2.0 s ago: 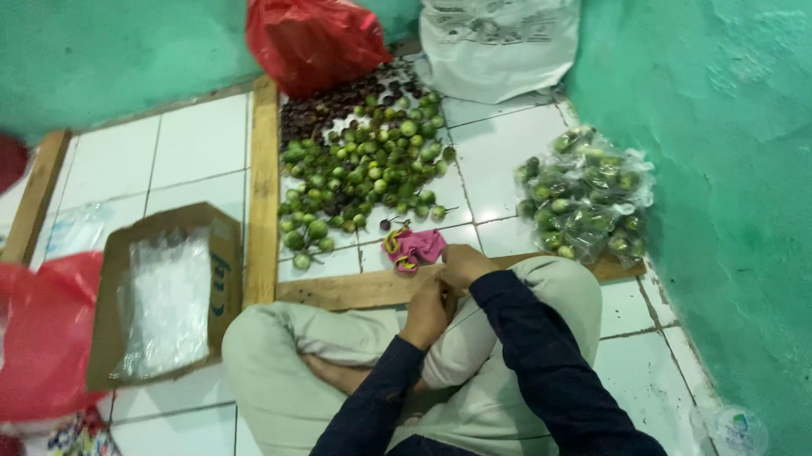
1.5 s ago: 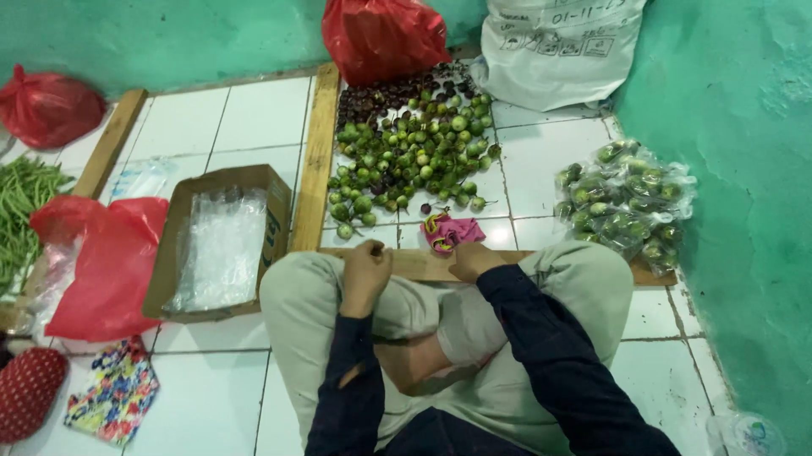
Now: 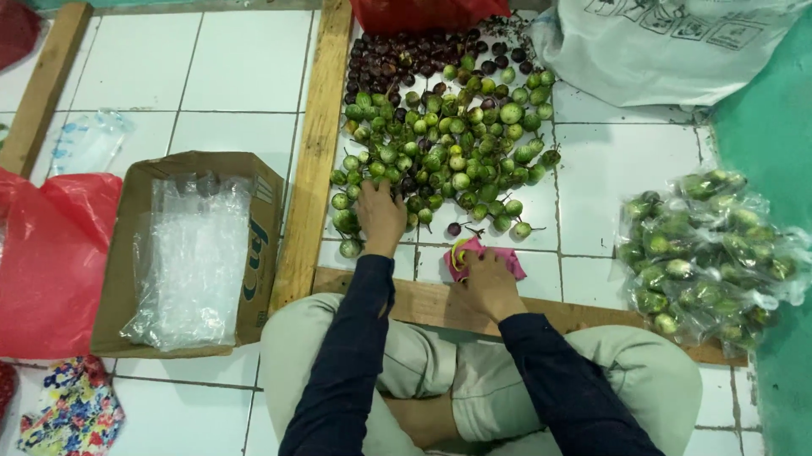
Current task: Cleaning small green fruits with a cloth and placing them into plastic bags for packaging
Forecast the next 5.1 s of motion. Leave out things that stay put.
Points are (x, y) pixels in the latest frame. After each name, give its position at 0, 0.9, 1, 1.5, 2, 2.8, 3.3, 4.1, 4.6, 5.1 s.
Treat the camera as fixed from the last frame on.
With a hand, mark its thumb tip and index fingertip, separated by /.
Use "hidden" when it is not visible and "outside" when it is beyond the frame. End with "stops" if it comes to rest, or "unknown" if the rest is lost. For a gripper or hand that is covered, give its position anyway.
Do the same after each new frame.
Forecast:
pink and yellow cloth: (485, 261) (467, 227) (466, 233) (485, 228) (502, 230) (497, 233) (505, 233) (492, 234) stops
dark purple-green round fruit: hidden hidden hidden hidden (490, 239) (477, 236) (481, 243) (468, 234) (470, 239) (482, 239)
left hand: (397, 197)/(385, 184) (467, 227)/(466, 205) (466, 236)/(465, 210) (479, 255)/(483, 225) (488, 255)/(490, 221) (486, 249)/(484, 223) (494, 261)/(494, 229) (453, 228)/(471, 222) (483, 251)/(483, 219) (482, 248)/(492, 218)
right hand: (458, 288)/(470, 258) (480, 243)/(489, 210) (477, 243)/(481, 212) (488, 224)/(485, 204) (522, 220)/(503, 221) (513, 221)/(484, 234) (507, 228)/(494, 230) (482, 237)/(477, 220) (486, 237)/(486, 215) (503, 249)/(488, 247)

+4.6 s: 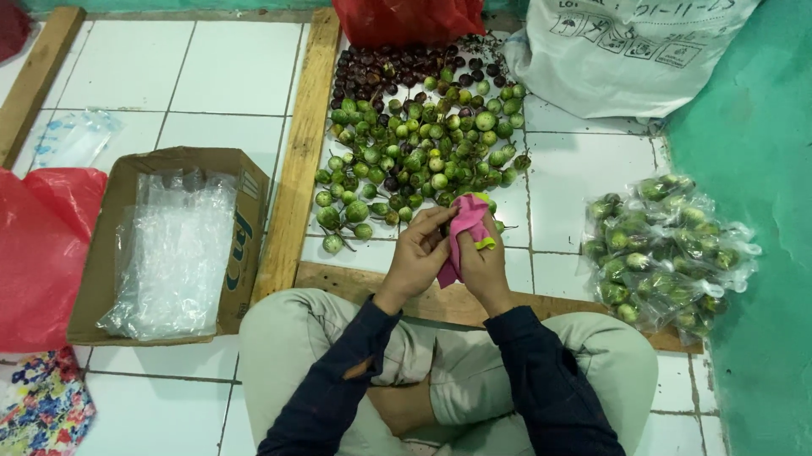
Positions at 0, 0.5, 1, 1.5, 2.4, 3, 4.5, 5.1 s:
left hand: (457, 238)/(457, 208) (455, 233)/(464, 205) (456, 239)/(460, 206) (462, 239)/(460, 210) (463, 245)/(462, 212) (456, 241)/(463, 214) (442, 224)/(452, 211) (433, 219)/(446, 212)
right hand: (460, 225)/(460, 205) (477, 240)/(462, 239) (467, 227)/(454, 231) (475, 221)/(465, 227) (458, 221)/(451, 223) (463, 218)/(451, 237) (466, 219)/(459, 215) (459, 221)/(461, 223)

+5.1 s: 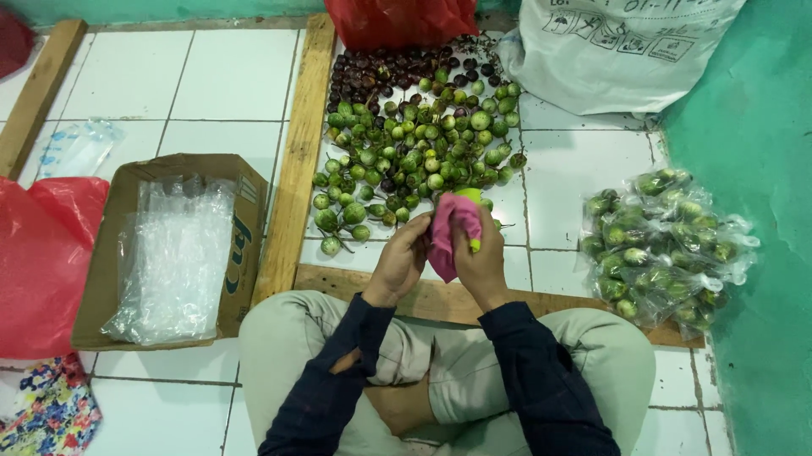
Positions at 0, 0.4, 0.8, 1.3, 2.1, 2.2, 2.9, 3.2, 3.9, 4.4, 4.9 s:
pink and yellow cloth: (453, 231) (465, 227) (472, 225) (464, 224) (465, 244) (471, 243) (472, 242) (456, 221) (456, 223) (484, 220) (457, 220)
left hand: (429, 219)/(442, 212) (457, 237)/(449, 198) (466, 239)/(454, 208) (457, 240)/(451, 205) (464, 249)/(459, 215) (463, 245)/(459, 213) (464, 244)/(457, 224) (441, 221)/(438, 203) (426, 218)/(440, 203) (449, 229)/(448, 194) (453, 235)/(442, 203)
right hand: (455, 220)/(457, 222) (451, 220)/(449, 206) (469, 217)/(456, 217) (453, 220)/(445, 216) (475, 219)/(463, 234) (472, 213)/(456, 223) (472, 213)/(461, 219) (465, 222)/(454, 216) (459, 230)/(459, 217) (482, 201)/(491, 206) (450, 221)/(451, 223)

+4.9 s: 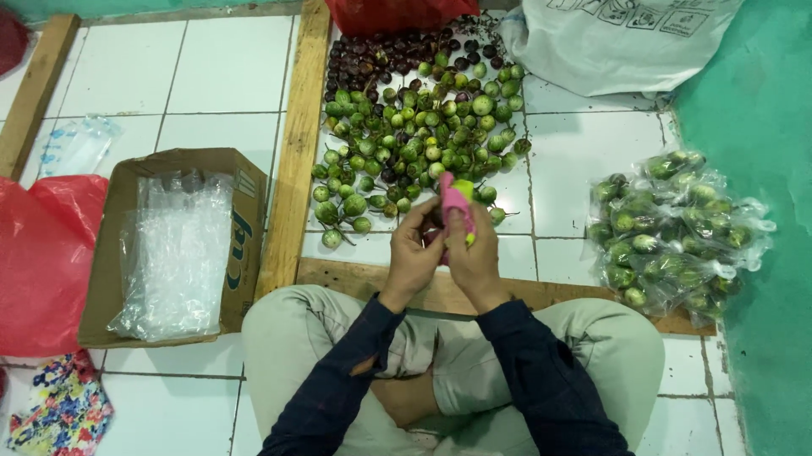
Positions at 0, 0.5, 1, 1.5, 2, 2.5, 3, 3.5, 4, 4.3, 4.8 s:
pink and yellow cloth: (455, 213) (441, 217) (453, 222) (458, 228) (444, 232) (439, 232) (436, 240) (452, 232) (442, 277) (449, 268) (478, 259)
dark purple-green round fruit: (435, 218) (438, 217) (441, 216) (444, 215) (424, 226) (418, 226) (422, 233) (416, 240) (410, 246) (386, 265) (388, 281)
left hand: (451, 228)/(439, 195) (432, 219)/(431, 198) (440, 216)/(438, 192) (430, 212)/(440, 192) (408, 208)/(430, 223) (404, 208)/(424, 218) (410, 202)/(423, 220) (447, 231)/(440, 206) (420, 247)/(411, 230) (392, 271)/(385, 258) (391, 292)/(386, 275)
right hand: (448, 214)/(449, 216) (436, 221)/(438, 208) (452, 212)/(451, 217) (457, 205)/(450, 214) (440, 217)/(448, 233) (431, 222)/(442, 239) (431, 225)/(440, 237) (445, 212)/(455, 212) (436, 241)/(431, 251) (450, 240)/(450, 249) (490, 228)/(485, 238)

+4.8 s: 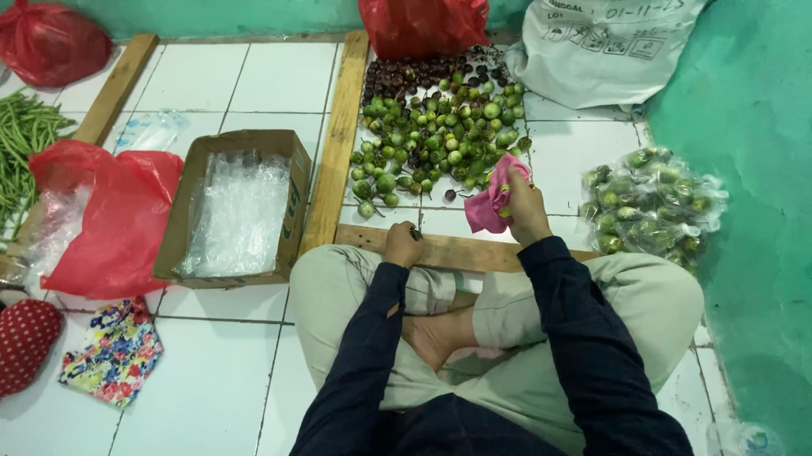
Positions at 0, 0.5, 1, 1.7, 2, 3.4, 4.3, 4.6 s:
pink and yellow cloth: (494, 198) (494, 214) (507, 192) (504, 169) (473, 186) (481, 198) (488, 174) (480, 193)
small purple round fruit: (450, 195) (450, 195) (450, 195) (476, 192) hidden (469, 190) (472, 186) (469, 192)
left hand: (418, 241)/(413, 231) (424, 208)/(409, 208) (465, 194)/(460, 185) (475, 184)/(473, 183) (460, 196)/(460, 197) (477, 196)/(473, 171) (474, 189)/(473, 171) (475, 193)/(472, 177)
right hand: (504, 169)/(499, 183) (505, 190)/(501, 200) (524, 169)/(511, 181) (498, 163)/(497, 174) (466, 189)/(477, 196) (472, 185)/(476, 195) (497, 155)/(481, 171) (477, 181)/(476, 188)

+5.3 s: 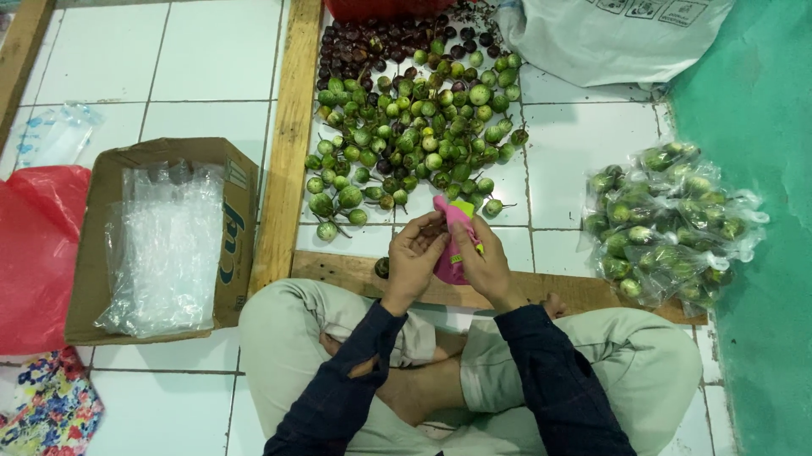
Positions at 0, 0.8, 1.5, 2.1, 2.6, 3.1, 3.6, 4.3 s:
pink and yellow cloth: (457, 238) (453, 241) (459, 246) (458, 253) (473, 260) (475, 258) (474, 254) (458, 210)
left hand: (449, 235)/(442, 212) (447, 235)/(442, 218) (451, 241)/(448, 219) (450, 243)/(449, 225) (433, 277)/(431, 266) (421, 285)/(418, 273) (437, 259)/(434, 244) (395, 173)/(390, 173)
right hand: (457, 226)/(449, 228) (455, 224)/(445, 227) (460, 224)/(455, 231) (447, 222)/(453, 245) (466, 227)/(478, 251) (473, 230)/(484, 250) (467, 230)/(478, 251) (459, 189)/(461, 207)

